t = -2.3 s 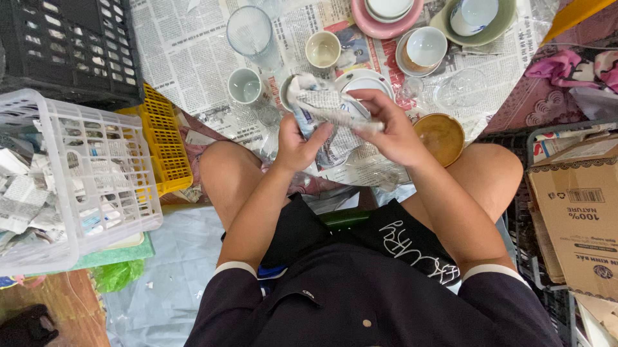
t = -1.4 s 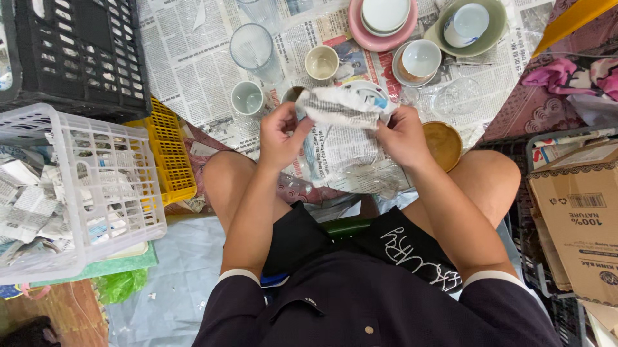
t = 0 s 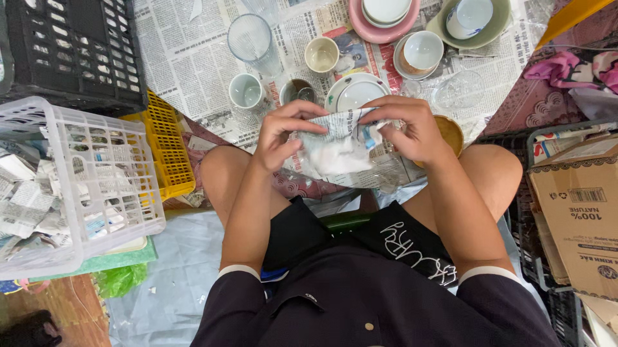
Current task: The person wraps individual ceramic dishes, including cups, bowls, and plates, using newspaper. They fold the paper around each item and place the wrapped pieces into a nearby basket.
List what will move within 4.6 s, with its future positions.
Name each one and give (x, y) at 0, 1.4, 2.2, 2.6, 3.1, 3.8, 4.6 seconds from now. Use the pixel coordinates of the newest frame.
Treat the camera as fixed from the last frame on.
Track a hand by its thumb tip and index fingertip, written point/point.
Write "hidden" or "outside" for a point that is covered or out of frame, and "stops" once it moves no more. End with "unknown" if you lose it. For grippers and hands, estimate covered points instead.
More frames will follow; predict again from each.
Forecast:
newspaper piece with blue print: (338, 142) (344, 129) (334, 121) (331, 128) (336, 134) (349, 134) (355, 131)
left hand: (300, 142)/(320, 132) (345, 136)/(342, 118) (338, 125)/(335, 112) (333, 132)/(335, 116) (333, 141)/(335, 133) (349, 135)/(344, 120) (353, 147)/(349, 134)
right hand: (384, 131)/(366, 121) (359, 116)/(364, 115) (357, 117)/(358, 108) (363, 127)/(356, 113) (376, 105)/(355, 100) (364, 120)/(354, 110) (369, 121)/(368, 116)

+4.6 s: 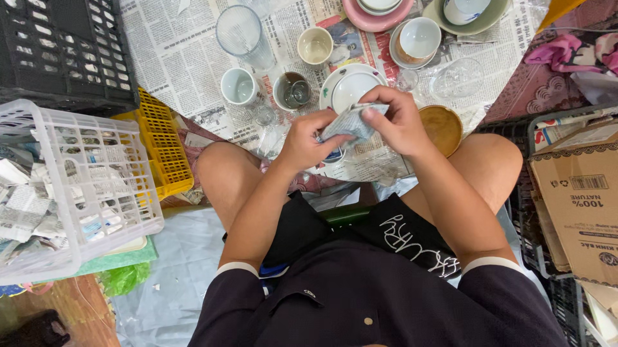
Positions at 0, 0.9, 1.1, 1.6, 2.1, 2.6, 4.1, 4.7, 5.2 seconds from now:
newspaper piece with blue print: (350, 123) (347, 140) (346, 136) (338, 128) (345, 119) (345, 108) (334, 121) (338, 114) (337, 116)
left hand: (348, 140)/(344, 126) (335, 136)/(337, 129) (336, 133)/(337, 130) (343, 136)/(321, 127) (340, 128)/(334, 117) (333, 122)/(332, 110) (320, 126)/(336, 128) (332, 120)/(328, 102) (334, 120)/(332, 111)
right hand: (364, 113)/(362, 107) (343, 137)/(345, 127) (340, 131)/(357, 99) (346, 131)/(342, 115) (349, 126)/(345, 108) (358, 109)/(356, 98) (352, 124)/(347, 111) (347, 123)/(351, 99) (346, 126)/(343, 106)

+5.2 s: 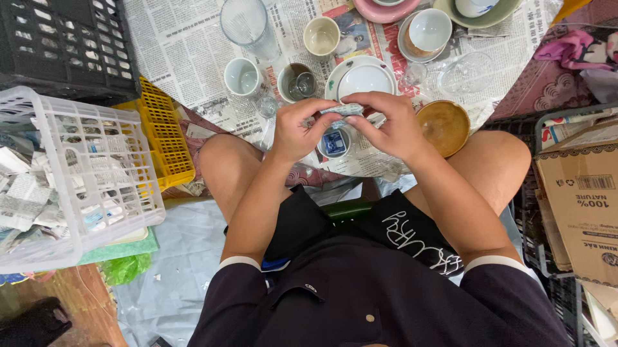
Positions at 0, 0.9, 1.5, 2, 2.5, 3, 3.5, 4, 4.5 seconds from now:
newspaper piece with blue print: (342, 110) (344, 123) (326, 120) (106, 188) hidden hidden hidden hidden hidden
left hand: (338, 114)/(336, 104) (349, 133)/(348, 131) (325, 129)/(318, 129) (106, 200)/(85, 199) (26, 187)/outside (318, 78)/(308, 20) (349, 84)/(346, 41) (320, 61)/(303, 7) (304, 55)/outside
right hand: (350, 120)/(347, 100) (357, 112)/(356, 117) (338, 123)/(333, 117) (269, 198)/(250, 176) (253, 211)/(233, 198) (334, 113)/(331, 75) outside outside outside

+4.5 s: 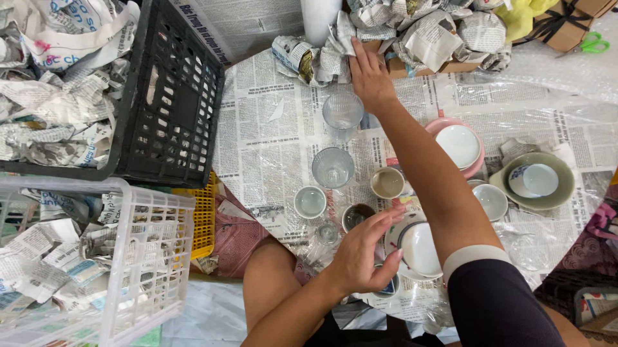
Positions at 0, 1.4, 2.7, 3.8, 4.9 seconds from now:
small white newspaper piece: (342, 34) (419, 246) (415, 261) (44, 288) hidden
left hand: (397, 250)/(391, 214) (420, 265)/(421, 254) (421, 292)/(426, 278) outside (303, 97)/(313, 77)
right hand: (365, 86)/(354, 54) (447, 297)/(461, 273) (462, 322)/(459, 298) outside (374, 312)/(376, 279)

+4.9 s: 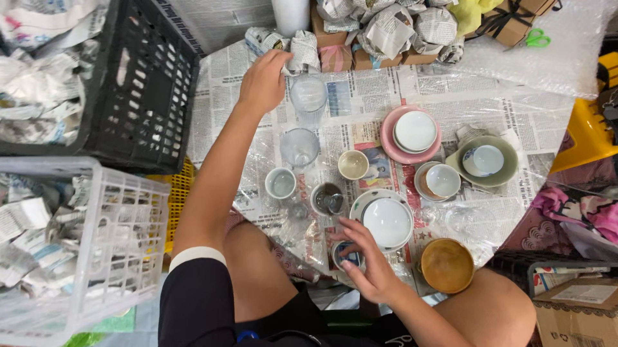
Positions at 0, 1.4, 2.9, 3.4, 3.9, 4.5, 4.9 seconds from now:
large newspaper wrapping sheet: (303, 51) (262, 48) outside (337, 237) (352, 267) (358, 247) (333, 267)
small clear glass: hidden (278, 90) outside (395, 263) (389, 244) (364, 240) (344, 232)
left hand: (280, 77)/(289, 58) (264, 85)/(237, 46) (349, 338)/(336, 317) (361, 338)/(367, 333) (369, 326)/(376, 276) (367, 262)/(363, 221) (349, 256)/(348, 229)
right hand: (345, 262)/(345, 229) (339, 279)/(343, 245) outside (367, 284)/(373, 249) (368, 266)/(370, 237) (380, 270)/(393, 233) (376, 265)/(386, 263)

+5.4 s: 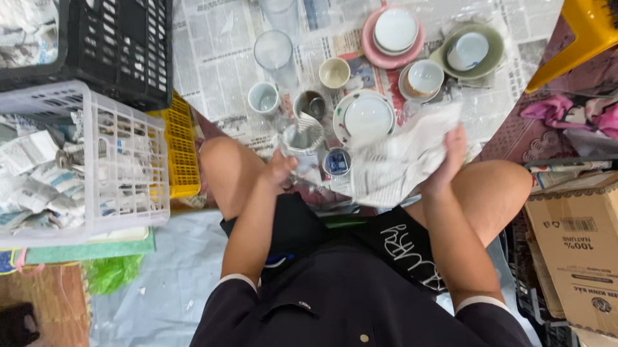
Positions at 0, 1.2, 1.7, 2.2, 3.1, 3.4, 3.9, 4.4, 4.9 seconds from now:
large newspaper wrapping sheet: (401, 159) (376, 173) (360, 171) (349, 167) (332, 152) (311, 134) (340, 174) (368, 152) (341, 161)
small clear glass: (302, 143) (314, 144) (319, 144) (319, 144) (319, 144) (319, 144) (319, 144) (319, 144) hidden
left hand: (296, 160)/(306, 133) (315, 163)/(308, 133) (311, 170)/(312, 137) (342, 154)/(341, 135) (303, 137)/(308, 132) (270, 125)/(277, 117) (319, 141)/(315, 135) (344, 193)/(339, 186) (327, 144)/(327, 140)
right hand: (453, 137)/(443, 113) (427, 144)/(418, 140) (411, 145)/(402, 138) (368, 168)/(365, 135) (346, 176)/(348, 144) (350, 178)/(348, 165) (365, 158)/(361, 152) (413, 134)/(402, 134) (364, 161)/(365, 144)

